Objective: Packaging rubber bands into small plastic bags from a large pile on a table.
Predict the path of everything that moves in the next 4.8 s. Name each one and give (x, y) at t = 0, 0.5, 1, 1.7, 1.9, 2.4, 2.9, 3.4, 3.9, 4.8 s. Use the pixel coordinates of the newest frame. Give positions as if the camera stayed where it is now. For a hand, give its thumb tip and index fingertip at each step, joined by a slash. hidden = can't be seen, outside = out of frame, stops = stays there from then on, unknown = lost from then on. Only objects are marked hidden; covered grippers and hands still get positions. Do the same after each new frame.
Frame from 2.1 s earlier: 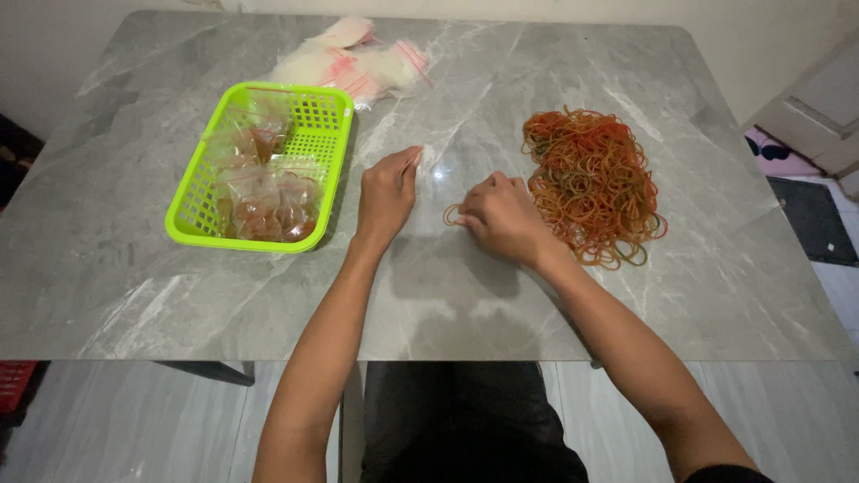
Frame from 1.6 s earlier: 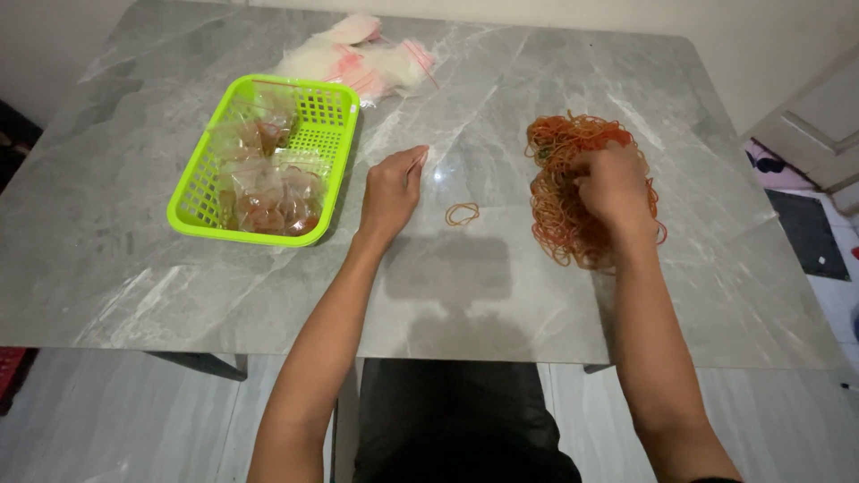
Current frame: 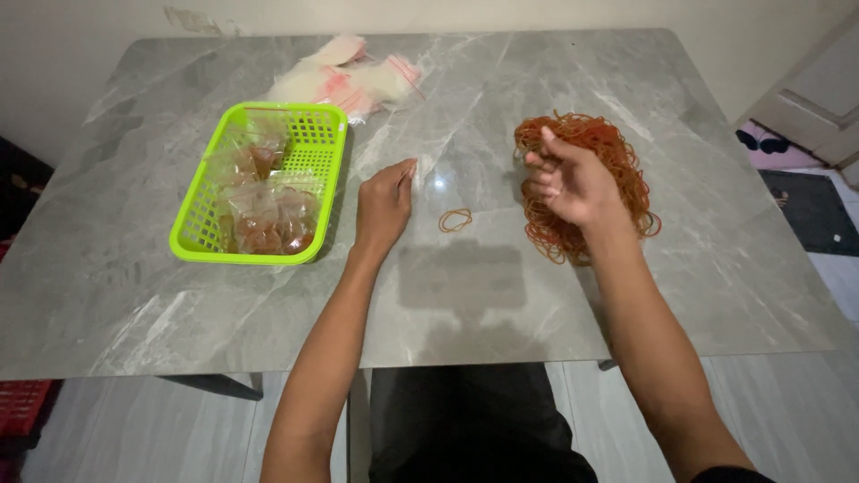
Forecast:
tan rubber band: (544, 145) (458, 205) (450, 213) (458, 215) (458, 215) (458, 215) (458, 215) hidden hidden hidden
dark green rubber band: hidden hidden hidden hidden hidden (581, 144) (502, 181) (453, 215) stops
right hand: (545, 130)/(544, 153) (453, 217)/(453, 217) (446, 222)/(454, 226) (567, 178)/(568, 175) (568, 173)/(570, 172) (586, 132)/(583, 135) (494, 180)/(494, 176) (450, 238)/(454, 231) (534, 172)/(524, 165) (537, 156)/(540, 158)

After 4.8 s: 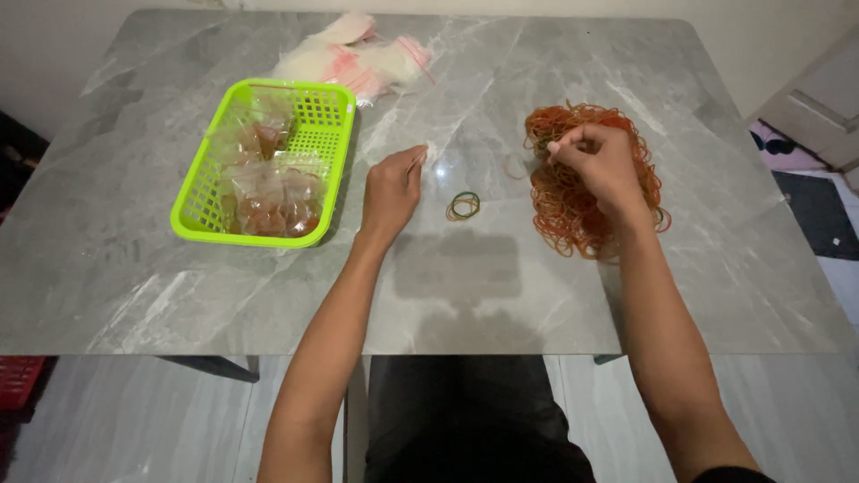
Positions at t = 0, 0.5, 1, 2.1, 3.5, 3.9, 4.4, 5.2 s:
tan rubber band: (514, 166) (514, 166) (475, 192) (462, 204) hidden hidden hidden hidden
tan rubber band: hidden hidden hidden hidden (479, 190) (460, 206) (463, 206) hidden
right hand: (549, 145)/(552, 147) (516, 183)/(516, 179) (479, 194)/(478, 194) (544, 201)/(557, 210) (481, 188)/(480, 181) (460, 226)/(465, 218) (552, 195)/(541, 188) (583, 187)/(580, 189)

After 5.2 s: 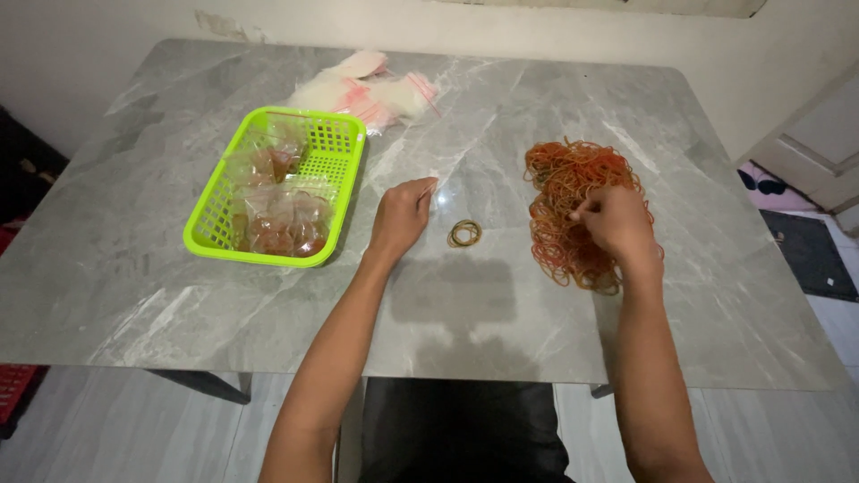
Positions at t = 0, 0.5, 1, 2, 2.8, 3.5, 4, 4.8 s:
orange rubber band: (574, 216) (591, 202) (552, 189) (461, 236) (465, 238) (465, 238) (465, 238) hidden
tan rubber band: hidden hidden hidden hidden hidden (597, 187) (545, 191) (466, 227)
right hand: (579, 219)/(577, 221) (592, 198)/(591, 199) (555, 191)/(566, 190) (459, 244)/(465, 248) (579, 228)/(569, 223) (602, 179)/(600, 179) (558, 184)/(549, 183) (477, 229)/(467, 220)

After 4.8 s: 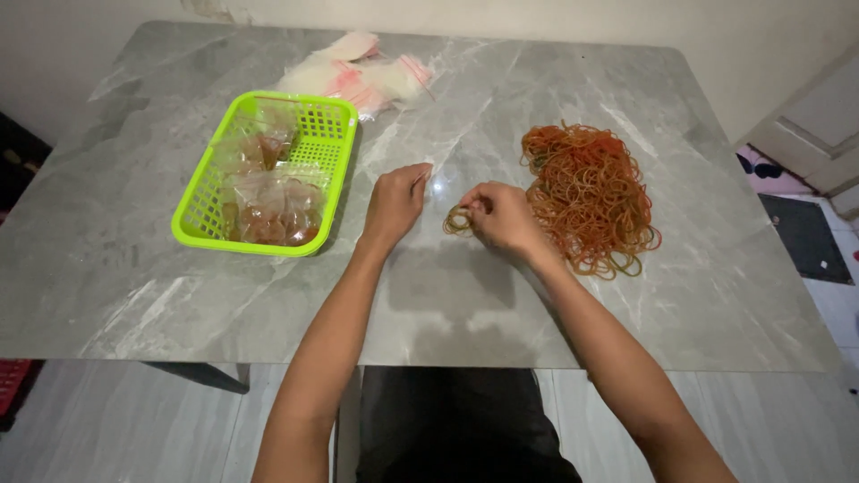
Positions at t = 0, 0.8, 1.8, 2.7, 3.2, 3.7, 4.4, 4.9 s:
tan rubber band: hidden (547, 213) (494, 213) (465, 216) (467, 217) hidden hidden hidden
right hand: (473, 215)/(463, 206) (552, 212)/(548, 209) (496, 216)/(493, 214) (480, 218)/(474, 214) (558, 202)/(563, 190) (567, 195)/(568, 195) (612, 159)/(611, 162) (617, 147)/(619, 150)

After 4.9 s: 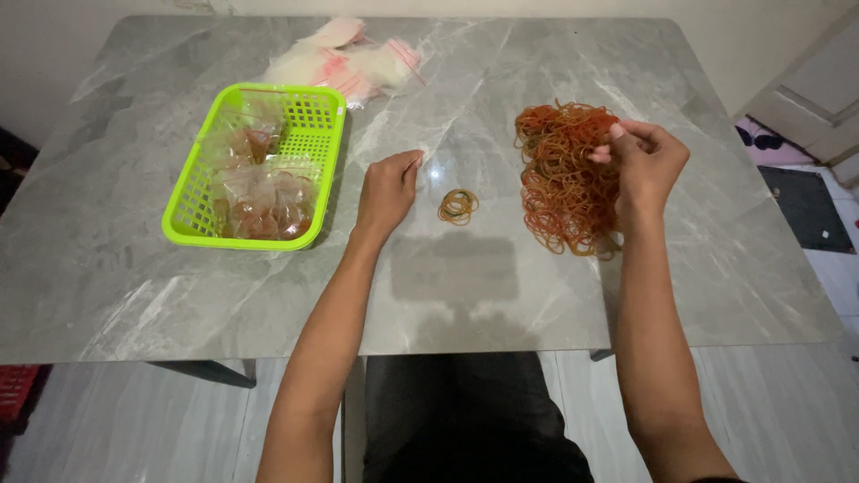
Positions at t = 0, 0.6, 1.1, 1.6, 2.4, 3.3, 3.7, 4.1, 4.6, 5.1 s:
small clear plastic bag: (427, 161) (428, 160) (431, 159) (444, 172) (452, 188) (464, 180) (465, 185) (466, 182) (455, 187) (442, 181)
tan rubber band: (611, 138) (495, 180) (455, 203) hidden hidden hidden hidden hidden hidden hidden
left hand: (415, 165)/(419, 159) (417, 162)/(420, 156) (420, 158)/(427, 155) (445, 169)/(446, 164) (453, 179)/(462, 172) (456, 176)/(470, 168) (460, 172)/(463, 169) (463, 180)/(472, 170) (456, 189)/(459, 177) (457, 192)/(444, 164)
right hand: (612, 124)/(614, 127) (491, 177)/(494, 173) (457, 214)/(458, 210) (466, 193)/(467, 166) (460, 212)/(446, 191) (442, 223)/(439, 189) (447, 228)/(439, 203) (454, 233)/(440, 198) (469, 222)/(444, 203) (465, 224)/(473, 221)

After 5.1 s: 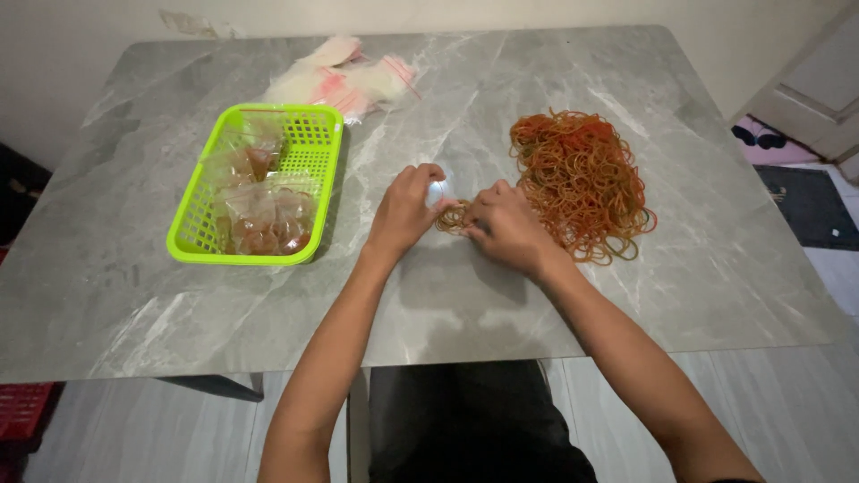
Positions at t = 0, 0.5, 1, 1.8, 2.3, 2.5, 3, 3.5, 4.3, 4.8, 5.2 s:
small clear plastic bag: (439, 193) (439, 192) (443, 198) (452, 204) (433, 187) (434, 188) (437, 196) (448, 200) (450, 199) (429, 186) (429, 186)
tan rubber band: hidden hidden hidden hidden (457, 215) (456, 216) (480, 172) hidden hidden hidden hidden
left hand: (454, 203)/(440, 176) (455, 203)/(444, 171) (451, 205)/(452, 185) (459, 212)/(465, 189) (443, 190)/(439, 177) (445, 190)/(440, 177) (450, 193)/(445, 181) (448, 205)/(452, 187) (454, 204)/(459, 186) (444, 184)/(437, 172) (446, 184)/(439, 172)
right hand: (463, 234)/(471, 231) (481, 203)/(477, 199) (449, 200)/(450, 198) (460, 231)/(462, 232) (467, 220)/(469, 214) (460, 222)/(466, 224) (487, 176)/(486, 176) (455, 219)/(438, 209) (468, 218)/(444, 217) (458, 219)/(459, 217) (455, 216)/(455, 215)

